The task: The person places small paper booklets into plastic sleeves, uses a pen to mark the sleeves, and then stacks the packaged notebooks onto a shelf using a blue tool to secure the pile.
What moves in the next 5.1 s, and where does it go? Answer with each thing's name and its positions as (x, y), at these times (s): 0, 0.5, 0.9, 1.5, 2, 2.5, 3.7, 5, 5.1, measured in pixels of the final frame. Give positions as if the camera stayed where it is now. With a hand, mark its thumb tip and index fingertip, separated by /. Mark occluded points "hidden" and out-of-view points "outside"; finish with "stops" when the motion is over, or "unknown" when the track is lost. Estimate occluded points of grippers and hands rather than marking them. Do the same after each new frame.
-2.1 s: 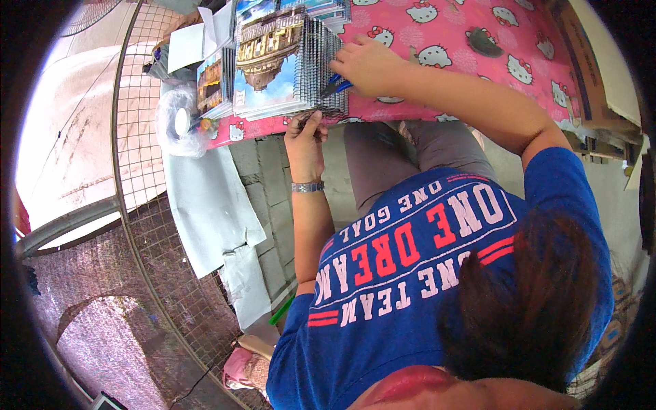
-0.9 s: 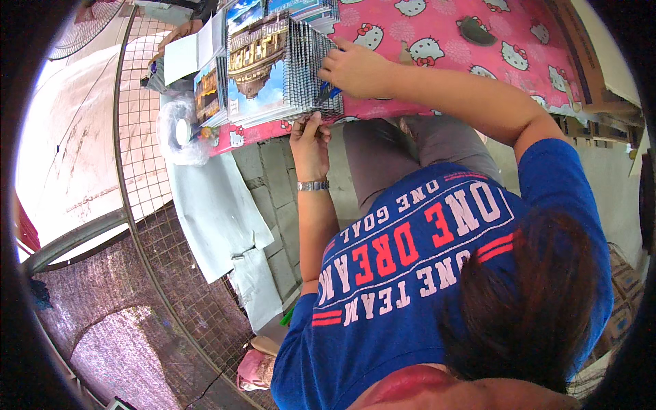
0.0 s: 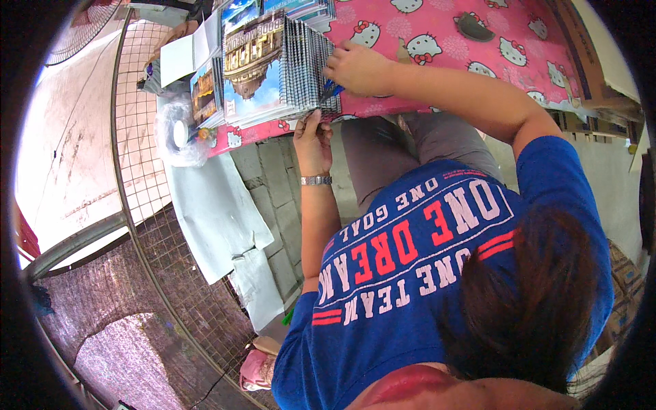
blue-handled cutting pliers: (329, 91) (331, 96) (335, 93) (334, 97) (337, 95) (340, 94) (342, 99) (351, 99) (348, 103)
bunch of black wire clippings: (308, 118) (309, 119) (311, 118) (314, 118) (310, 123) (315, 120) (322, 119) (328, 124) (329, 122)
left hand: (316, 112)/(314, 111) (320, 113)/(315, 112) (321, 115)/(314, 115) (324, 112)/(321, 110) (320, 114)/(317, 114) (328, 114)/(321, 112) (336, 114)/(327, 113) (341, 117)/(331, 116) (342, 117)/(333, 116)
right hand: (344, 79)/(337, 72) (346, 86)/(341, 79) (346, 82)/(342, 77) (349, 90)/(348, 85) (350, 86)/(350, 83) (352, 86)/(353, 83) (350, 91)/(352, 88) (357, 90)/(358, 86) (357, 94)/(358, 91)

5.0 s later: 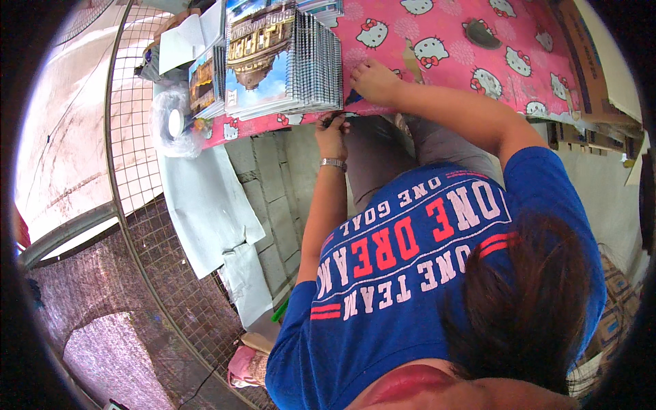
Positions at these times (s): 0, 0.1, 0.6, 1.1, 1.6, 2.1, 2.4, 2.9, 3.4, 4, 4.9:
blue-handled cutting pliers: (353, 97) (349, 101) (392, 90) (389, 91) (390, 88) (377, 77) (329, 96) (323, 99) (331, 106) (336, 91) (336, 88)
bunch of black wire clippings: (328, 121) (328, 119) (329, 137) (155, 138) hidden hidden hidden hidden hidden hidden hidden
left hand: (342, 115)/(331, 114) (343, 115)/(334, 114) (326, 135)/(323, 129) (155, 143)/(170, 134) (212, 123)/(210, 118) (199, 113)/(199, 107) (289, 58)/(275, 44) (305, 68)/(292, 47) unknown
right hand: (360, 89)/(360, 85) (359, 92)/(361, 89) (398, 94)/(392, 76) (399, 95)/(391, 75) (394, 95)/(390, 74) (377, 90)/(376, 66) (337, 111)/(322, 81) (329, 110)/(326, 99) (331, 111)/(329, 103) (335, 104)/(329, 90) (336, 97)/(331, 87)

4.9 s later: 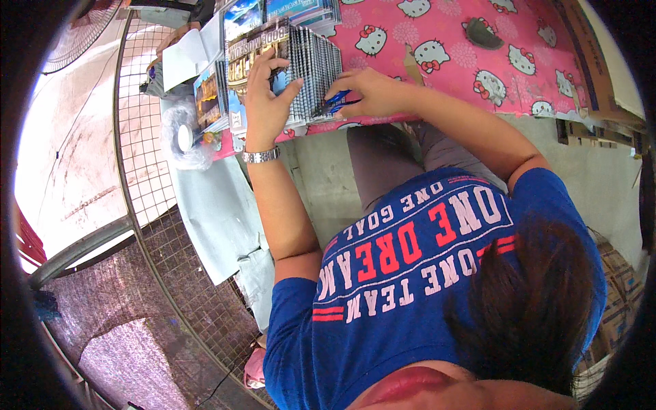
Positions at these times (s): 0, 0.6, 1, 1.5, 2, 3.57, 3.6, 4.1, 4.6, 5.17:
blue-handled cutting pliers: (336, 101) (340, 100) (338, 103) (344, 101) (349, 111) (350, 105) (351, 105) (353, 105) stops
right hand: (337, 111)/(331, 100) (338, 112)/(336, 101) (342, 113)/(336, 98) (342, 116)/(342, 104) (342, 115)/(345, 109) (349, 115)/(348, 104) (349, 115)/(349, 104) (352, 114)/(350, 104) stops

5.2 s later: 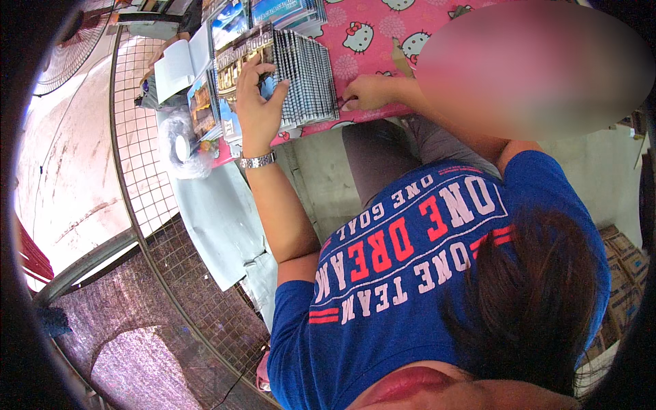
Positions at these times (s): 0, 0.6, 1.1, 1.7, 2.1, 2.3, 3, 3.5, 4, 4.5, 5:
blue-handled cutting pliers: (347, 100) (351, 105) (351, 106) (350, 108) (347, 110) (352, 106) (376, 75) (376, 75) (376, 75) (386, 67) (331, 95)
stack of spiral notebooks with museum cover: (271, 81) (271, 81) (271, 81) (271, 81) (271, 81) (271, 81) (278, 86) (289, 76) (282, 85) (278, 74) (277, 74)
left hand: (286, 83)/(272, 68) (285, 82)/(273, 68) (293, 81)/(284, 63) (297, 80)/(287, 64) (276, 79)/(264, 63) (193, 142)/(191, 127) (307, 134)/(311, 118) (258, 121)/(270, 111) (300, 140)/(307, 128) (309, 137)/(318, 126) (305, 121)/(296, 120)
right hand: (349, 114)/(347, 105) (356, 118)/(348, 104) (357, 119)/(350, 105) (359, 118)/(351, 101) (351, 117)/(348, 107) (360, 112)/(356, 98) (310, 45)/(305, 61) (362, 76)/(355, 74) (331, 45)/(327, 58) (390, 74)/(385, 54) (341, 82)/(318, 75)

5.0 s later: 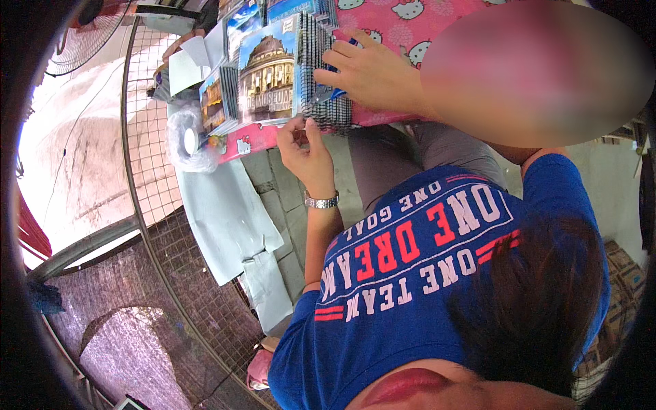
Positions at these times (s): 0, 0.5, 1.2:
right hand: (346, 85)/(324, 76) (341, 88)/(337, 83) (343, 80)/(335, 76)

